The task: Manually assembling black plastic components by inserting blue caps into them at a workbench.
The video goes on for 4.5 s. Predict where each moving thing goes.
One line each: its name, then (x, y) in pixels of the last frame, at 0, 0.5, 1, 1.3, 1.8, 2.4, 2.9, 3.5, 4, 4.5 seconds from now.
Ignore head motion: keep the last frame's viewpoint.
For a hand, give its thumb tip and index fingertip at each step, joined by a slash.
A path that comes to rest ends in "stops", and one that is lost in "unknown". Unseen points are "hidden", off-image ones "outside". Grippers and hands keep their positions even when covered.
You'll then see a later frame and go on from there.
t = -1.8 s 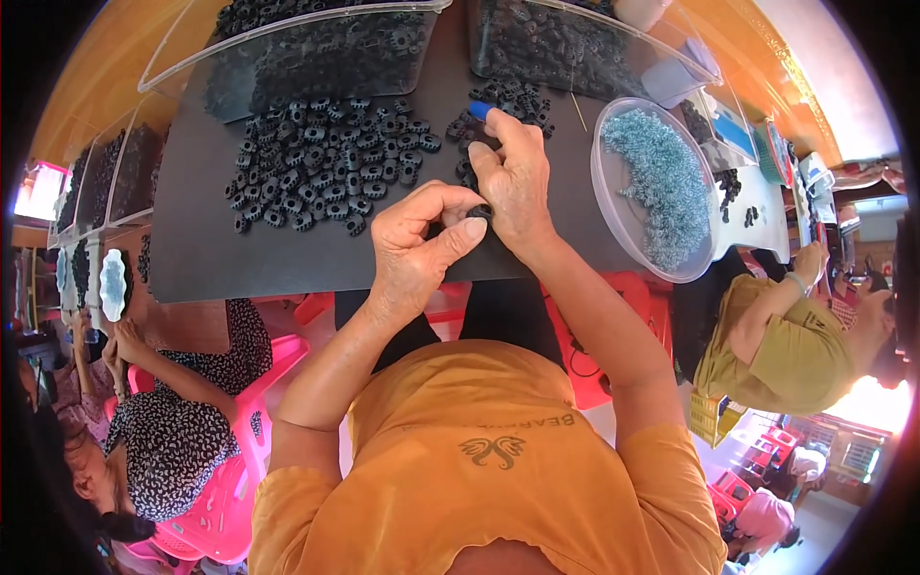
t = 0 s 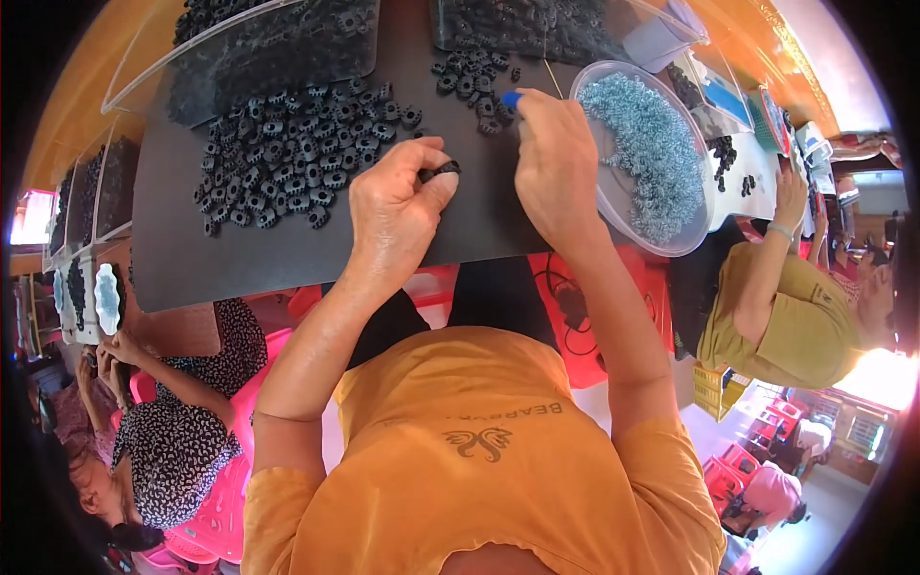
black plastic claw clip half: (443, 170) (449, 178) (451, 181) (454, 178) (447, 183) (445, 183) (444, 181) (445, 181) (461, 177) (474, 185)
tiny bluish metal spring: hidden hidden hidden hidden hidden hidden hidden hidden (610, 148) (492, 179)
left hand: (447, 181)/(442, 169) (455, 191)/(452, 178) (455, 192)/(453, 181) (462, 191)/(457, 172) (451, 191)/(449, 175) (453, 189)/(448, 174) (451, 188)/(447, 170) (451, 189)/(446, 173) (460, 185)/(464, 167) (479, 199)/(477, 181)
right hand: (530, 135)/(519, 105) (526, 165)/(526, 135) (521, 153)/(514, 139) (510, 168)/(509, 157) (631, 169)/(625, 160) (626, 147)/(635, 145) (622, 142)/(632, 142) (611, 173)/(616, 168) (620, 159)/(625, 149) (516, 183)/(519, 167)

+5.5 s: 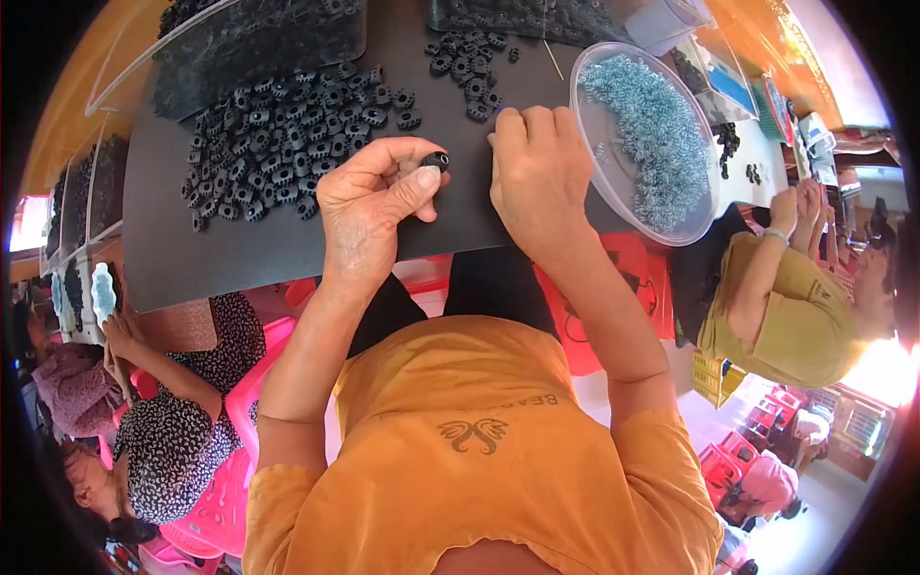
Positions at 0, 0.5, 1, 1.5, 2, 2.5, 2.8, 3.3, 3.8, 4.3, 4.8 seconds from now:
black plastic claw clip half: (436, 161) (442, 161) (444, 161) (447, 161) (448, 167) (452, 170) (455, 169) (455, 162) hidden hidden hidden
right hand: (504, 141)/(509, 123) (502, 158)/(504, 147) (491, 160)/(485, 148) (487, 153)/(481, 140) (479, 158)/(481, 149) (483, 168)/(495, 166) (485, 171)/(494, 168) (495, 170)/(497, 152) (519, 168)/(515, 152) (536, 158)/(532, 147) (529, 169)/(521, 161)

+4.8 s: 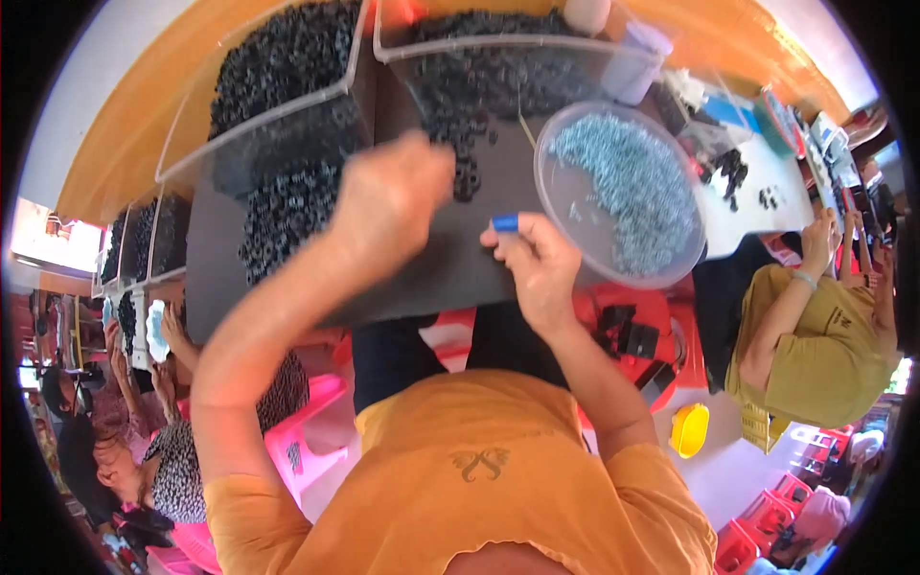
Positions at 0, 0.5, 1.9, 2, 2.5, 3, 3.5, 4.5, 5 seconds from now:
black plastic claw clip half: (463, 193) hidden (454, 225) (450, 225) (444, 228) (444, 226) (440, 232) (443, 233) (474, 247)
left hand: (437, 186)/(438, 176) (455, 177)/(468, 153) (459, 230)/(464, 220) (454, 233)/(458, 218) (448, 236)/(450, 225) (447, 236)/(449, 223) (443, 239)/(443, 224) (442, 243)/(443, 226) (472, 251)/(470, 235)
right hand: (504, 234)/(496, 228) (500, 232)/(495, 226) (479, 241)/(476, 229) (480, 229)/(481, 218) (498, 143)/(498, 125) (493, 159)/(494, 144) (525, 216)/(523, 208) (593, 198)/(600, 193) (502, 253)/(513, 248)

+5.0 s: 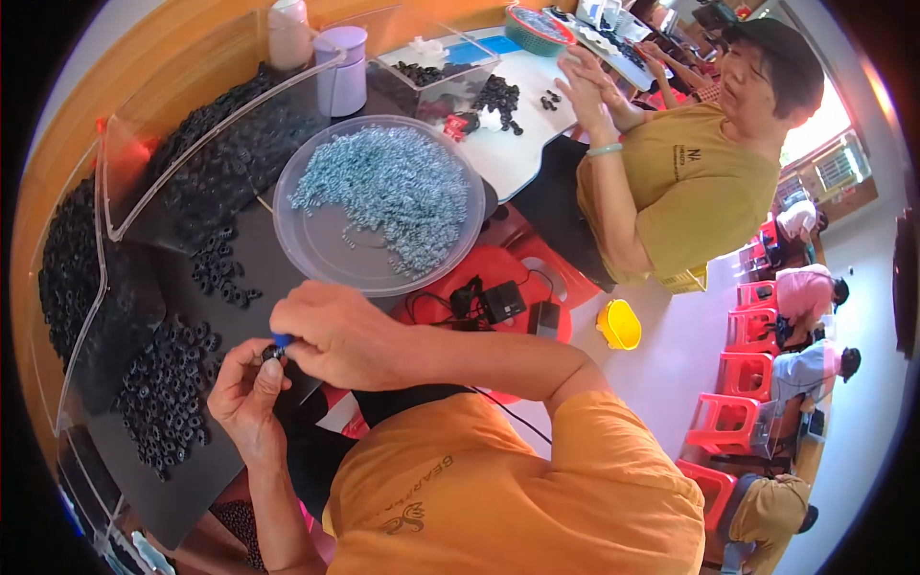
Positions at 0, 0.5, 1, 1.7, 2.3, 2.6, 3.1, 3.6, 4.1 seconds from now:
black plastic claw clip half: (272, 354) (280, 355) (281, 357) (270, 363) (252, 370) (249, 369) (251, 358) (257, 376) (254, 365)
small black plastic clip piece: (254, 295) (254, 295) (254, 295) (254, 295) (257, 316) (258, 328) (247, 339) (258, 360) (253, 353)
tiny bluish metal spring: (277, 351) hidden hidden hidden (257, 366) (253, 365) (254, 353) (261, 371) hidden
left hand: (273, 358)/(266, 342) (280, 359)/(277, 346) (285, 361)/(277, 346) (273, 366)/(268, 353) (254, 374)/(251, 361) (252, 372)/(249, 360) (256, 362)/(246, 347) (263, 378)/(255, 364) (258, 368)/(256, 354)
right hand: (293, 346)/(295, 337) (305, 346)/(306, 337) (299, 354)/(301, 345) (297, 363)/(280, 354) (267, 300)/(257, 295) (261, 320)/(252, 312) (258, 338)/(249, 330) (270, 356)/(261, 344) (265, 348)/(258, 336)

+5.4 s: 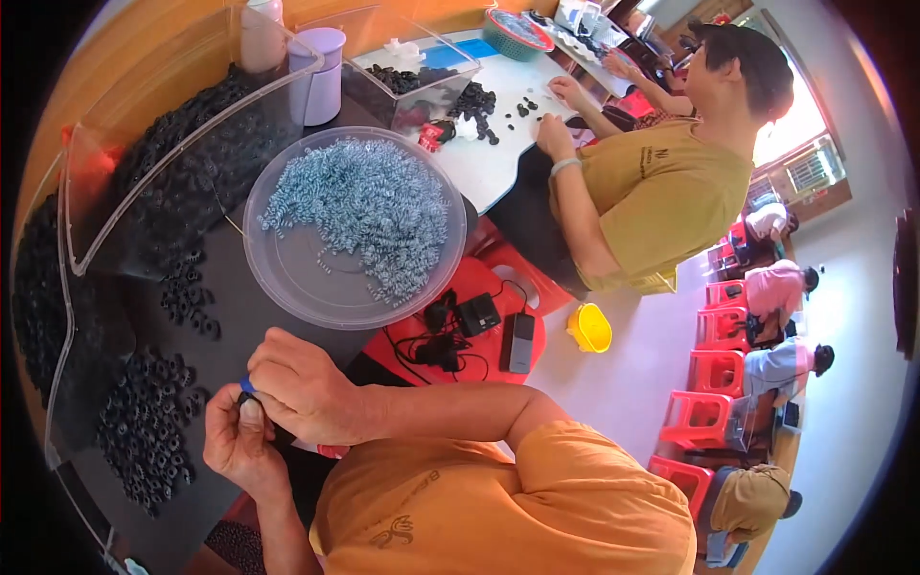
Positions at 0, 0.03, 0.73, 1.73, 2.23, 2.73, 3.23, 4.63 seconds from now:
black plastic claw clip half: (249, 400) (250, 397) (245, 396) (241, 397) (245, 388) (247, 389) (246, 388) (245, 373)
left hand: (248, 395)/(245, 388) (249, 395)/(245, 388) (242, 396)/(240, 389) (239, 394)/(233, 385) (242, 390)/(237, 379) (243, 389)/(238, 380) (243, 389)/(239, 380) (250, 378)/(246, 364)
right hand: (263, 386)/(270, 389) (264, 385)/(271, 388) (256, 381)/(263, 382) (252, 394)/(254, 389) (255, 378)/(256, 373) (258, 376)/(255, 370) (257, 375)/(254, 369) (271, 357)/(260, 345)

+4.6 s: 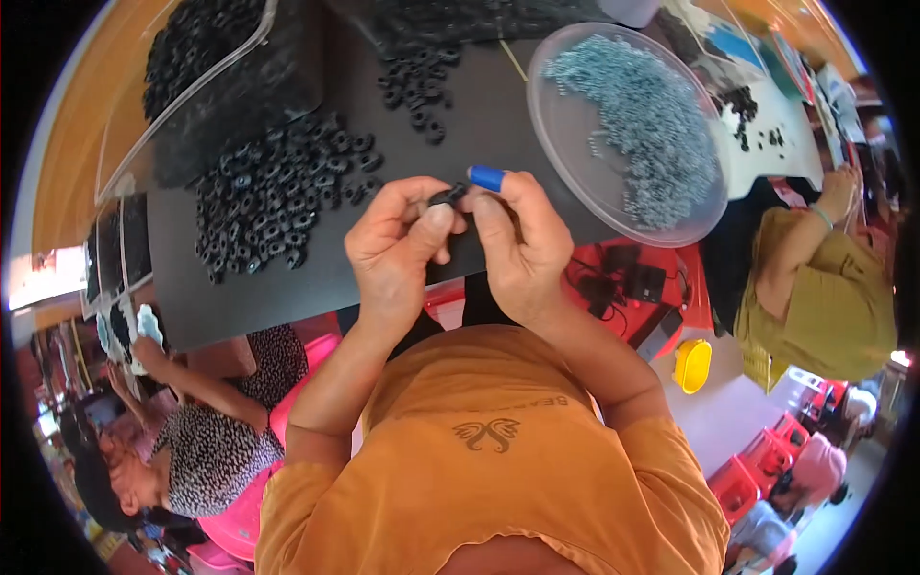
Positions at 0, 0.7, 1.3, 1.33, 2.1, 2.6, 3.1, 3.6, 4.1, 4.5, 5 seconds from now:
black plastic claw clip half: (434, 132) (434, 132) (434, 132) (434, 132) (434, 132) (434, 132) (430, 150) (425, 168) (423, 184) (375, 178) (383, 183)
small black plastic clip piece: (447, 102) (447, 102) (447, 102) (447, 102) (447, 102) (447, 102) (447, 102) (447, 102) (447, 102) (438, 129) (426, 166)
left hand: (445, 206)/(446, 190) (437, 210)/(441, 196) (423, 217)/(418, 207) (423, 218)/(419, 209) (429, 237)/(429, 227) unknown
right hand: (481, 199)/(480, 180) (474, 205)/(471, 185) (496, 185)/(477, 176) (495, 185)/(476, 177) (502, 193)/(479, 184) (490, 189)/(472, 180) (485, 193)/(469, 186) (482, 193)/(468, 183) (461, 195)/(456, 179) (439, 104)/(457, 98) (447, 171)/(457, 168)

